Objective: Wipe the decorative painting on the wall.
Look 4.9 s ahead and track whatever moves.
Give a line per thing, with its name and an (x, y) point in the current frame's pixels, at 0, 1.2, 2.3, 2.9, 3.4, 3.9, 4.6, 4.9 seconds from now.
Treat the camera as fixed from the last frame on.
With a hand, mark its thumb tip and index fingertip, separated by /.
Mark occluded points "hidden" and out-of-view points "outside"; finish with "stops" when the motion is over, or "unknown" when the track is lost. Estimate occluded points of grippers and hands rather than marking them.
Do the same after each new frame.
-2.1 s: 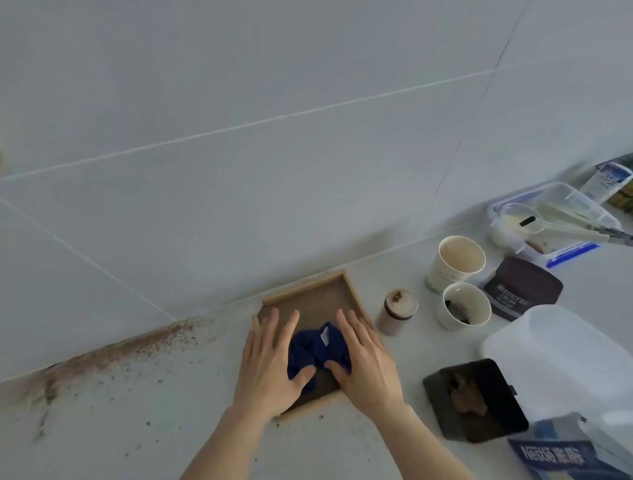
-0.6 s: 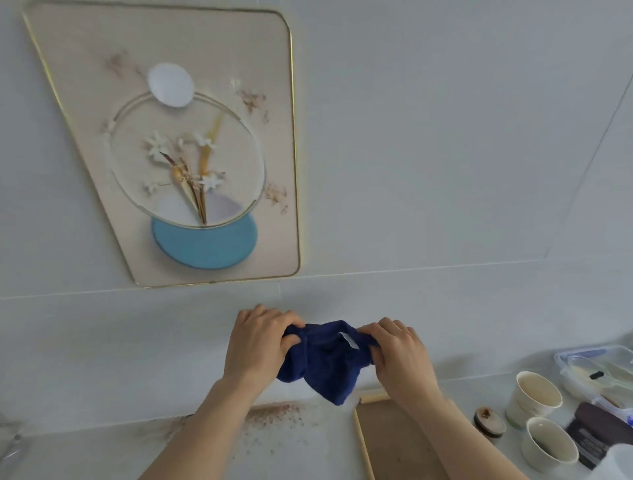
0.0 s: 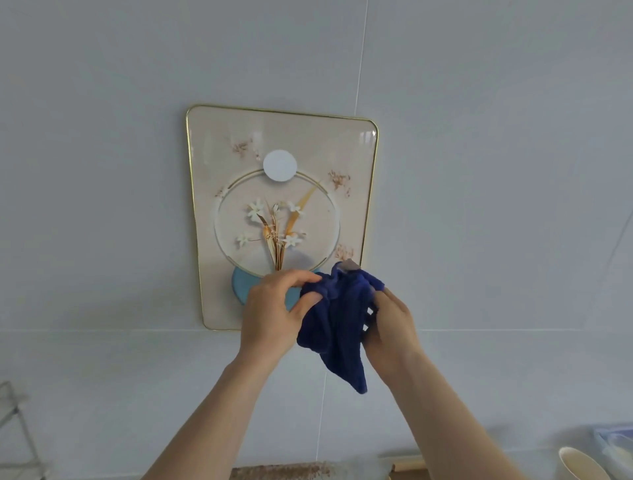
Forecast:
dark blue rag: (341, 319) (340, 278) (357, 232) (338, 158) (346, 180) (346, 216) (254, 164) (239, 166)
left hand: (317, 291)/(319, 279) (314, 242)/(311, 207) (311, 226)/(304, 189) (313, 228)/(296, 178) (313, 227)/(296, 177) (314, 226)/(295, 175) (250, 214)/(187, 143) (250, 217)/(189, 148)
right hand: (363, 296)/(350, 284) (348, 291)/(327, 278) (364, 231)/(354, 216) (344, 159)/(332, 145) (358, 184)/(340, 168) (351, 230)/(330, 216) (262, 160)/(242, 140) (225, 159)/(217, 151)

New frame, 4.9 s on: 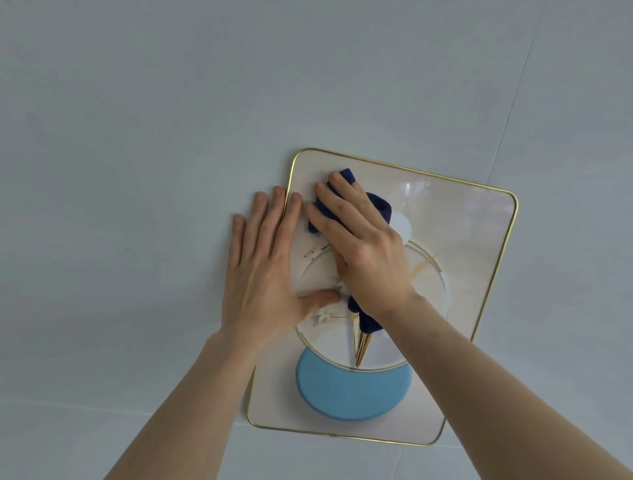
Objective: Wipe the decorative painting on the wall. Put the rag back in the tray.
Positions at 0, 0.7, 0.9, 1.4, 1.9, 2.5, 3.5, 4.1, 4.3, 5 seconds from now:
dark blue rag: (358, 228) (359, 244) (382, 286) (329, 282) (343, 265) (352, 262) outside outside outside outside
left hand: (343, 288)/(284, 193) (341, 288)/(285, 192) (338, 290)/(284, 190) (325, 286)/(283, 194) (337, 298)/(283, 195) (338, 306)/(282, 195) (338, 325)/(309, 243) outside/(410, 461) outside/(426, 466) outside
right hand: (336, 215)/(319, 201) (344, 234)/(331, 216) (366, 283)/(347, 264) (311, 269)/(295, 251) (332, 256)/(314, 239) (352, 244)/(326, 230) outside (466, 455)/(480, 469) outside outside

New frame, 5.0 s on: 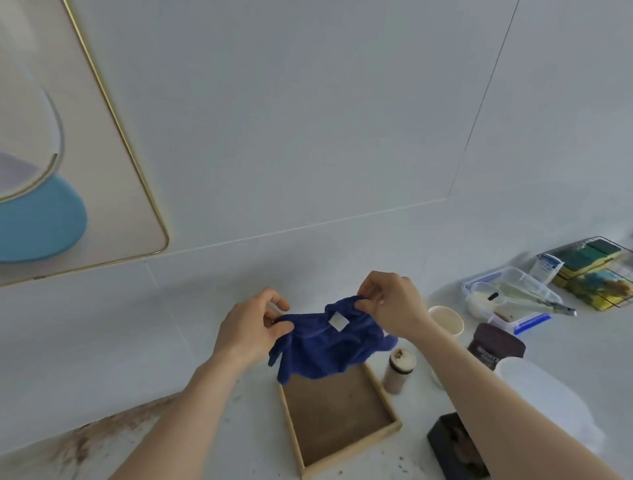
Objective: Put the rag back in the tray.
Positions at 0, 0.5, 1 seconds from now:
dark blue rag: (329, 343) (328, 381) (327, 393)
left hand: (289, 325)/(286, 313) (308, 378)/(312, 368) (334, 445)/(323, 411)
right hand: (361, 305)/(363, 301) (358, 369)/(350, 365) (348, 430)/(349, 401)

